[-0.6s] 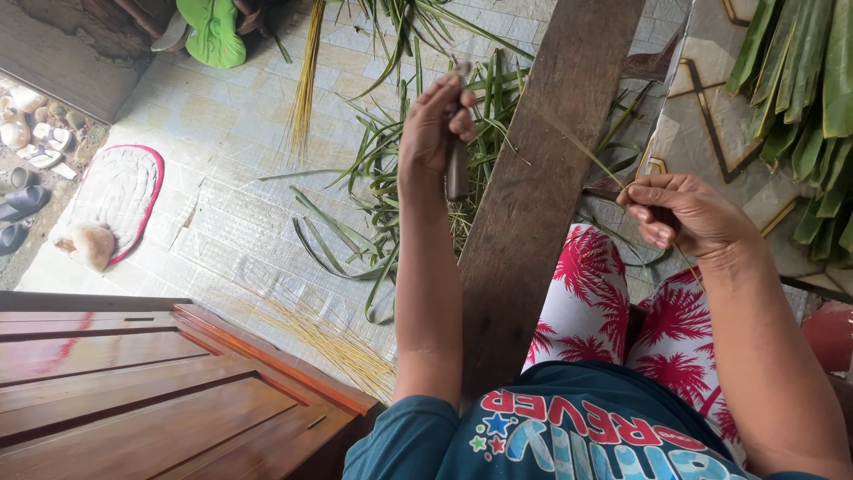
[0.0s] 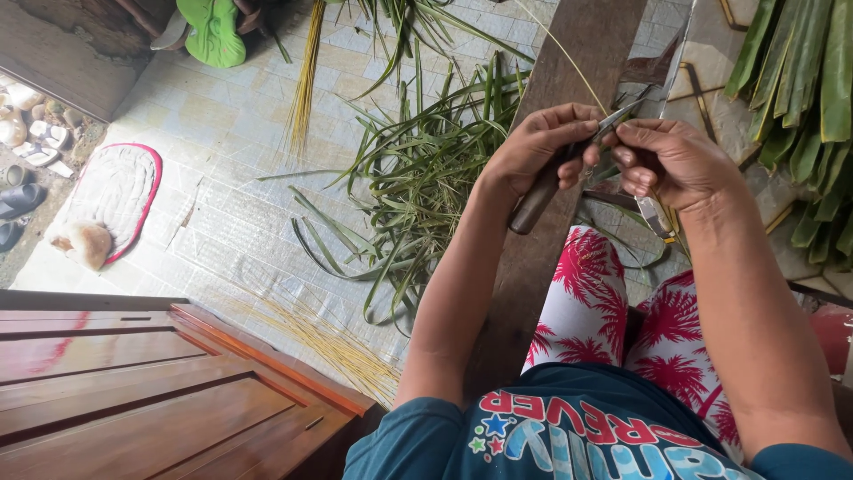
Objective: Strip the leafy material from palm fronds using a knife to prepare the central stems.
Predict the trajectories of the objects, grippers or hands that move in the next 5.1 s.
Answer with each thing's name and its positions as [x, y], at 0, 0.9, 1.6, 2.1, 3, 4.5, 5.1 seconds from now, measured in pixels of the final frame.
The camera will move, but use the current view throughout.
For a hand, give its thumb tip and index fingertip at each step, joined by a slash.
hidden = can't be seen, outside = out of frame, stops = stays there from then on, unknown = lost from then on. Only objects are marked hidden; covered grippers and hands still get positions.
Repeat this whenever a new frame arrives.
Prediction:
wooden-handled knife: [566, 163] [490, 149] [427, 190] [395, 211] [538, 155] [564, 180] [524, 162]
thin yellow-green palm leaf stem: [596, 99] [571, 130] [597, 143] [624, 79] [565, 81] [581, 88] [557, 112]
left hand: [594, 127]/[599, 125] [510, 98]/[513, 94] [447, 171]/[440, 173] [423, 175]/[429, 163] [563, 113]/[577, 100] [593, 145]/[602, 135] [551, 126]/[553, 123]
right hand: [619, 135]/[609, 145] [629, 183]/[620, 193] [659, 219]/[648, 226] [659, 174]/[651, 180] [600, 139]/[593, 137] [619, 148]/[612, 150] [602, 178]/[605, 196]

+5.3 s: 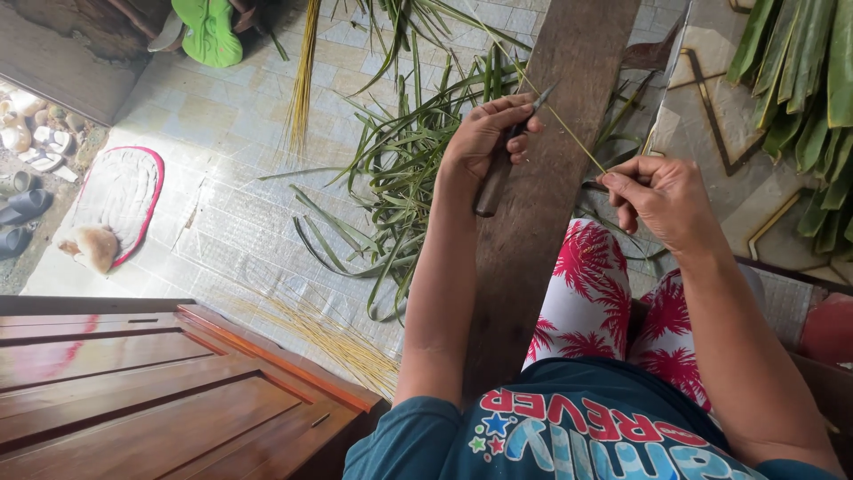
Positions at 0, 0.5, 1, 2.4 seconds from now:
wooden-handled knife: [508, 149] [482, 144] [525, 158] [546, 160]
thin yellow-green palm leaf stem: [546, 107] [546, 128] [575, 68] [561, 82]
left hand: [531, 110]/[534, 102] [492, 101]/[500, 92] [552, 114]/[566, 94] [575, 121]/[582, 114]
right hand: [602, 176]/[600, 188] [616, 201]/[615, 211] [618, 137]/[619, 139] [603, 138]/[603, 139]

